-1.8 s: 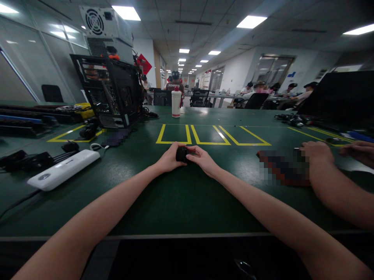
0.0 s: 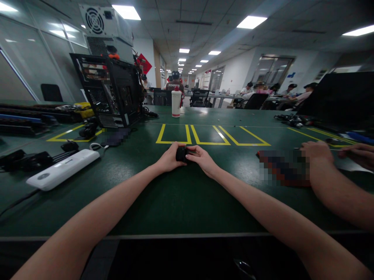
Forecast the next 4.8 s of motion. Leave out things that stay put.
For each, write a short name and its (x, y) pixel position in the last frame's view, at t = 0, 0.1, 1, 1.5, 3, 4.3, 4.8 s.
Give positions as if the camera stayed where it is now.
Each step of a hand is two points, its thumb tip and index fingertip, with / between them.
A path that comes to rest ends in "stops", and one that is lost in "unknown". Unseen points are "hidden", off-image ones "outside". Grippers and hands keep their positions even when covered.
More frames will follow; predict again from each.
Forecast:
small black device: (182, 154) (182, 154) (182, 154) (178, 152) (174, 211) hidden hidden
left hand: (186, 164)/(185, 146) (186, 164)/(185, 146) (186, 164)/(185, 147) (184, 161)/(181, 144) (168, 224)/(180, 190) unknown
right hand: (188, 157)/(188, 149) (188, 158)/(188, 150) (188, 155)/(188, 148) (193, 150)/(193, 147) (185, 229)/(174, 197) (237, 192)/(236, 182) (249, 191)/(247, 186)

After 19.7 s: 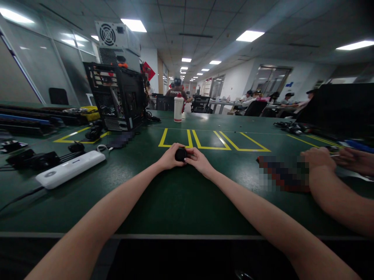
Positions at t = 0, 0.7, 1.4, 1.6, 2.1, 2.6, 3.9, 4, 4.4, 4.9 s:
small black device: (181, 155) (181, 155) (180, 155) (180, 155) (179, 154) (177, 154) (179, 143) (179, 144) (178, 148) (178, 150)
left hand: (185, 163)/(186, 148) (185, 164)/(186, 148) (185, 164)/(185, 148) (185, 164)/(185, 148) (184, 163)/(185, 147) (182, 161)/(183, 146) (184, 151)/(184, 139) (184, 152)/(183, 139) (183, 157)/(183, 143) (183, 158)/(182, 144)
right hand: (186, 158)/(186, 152) (186, 157)/(186, 151) (185, 156)/(184, 150) (184, 156)/(184, 150) (184, 156)/(184, 150) (183, 153)/(181, 147) (184, 145)/(183, 140) (184, 146)/(183, 140) (184, 150)/(183, 145) (184, 152)/(182, 147)

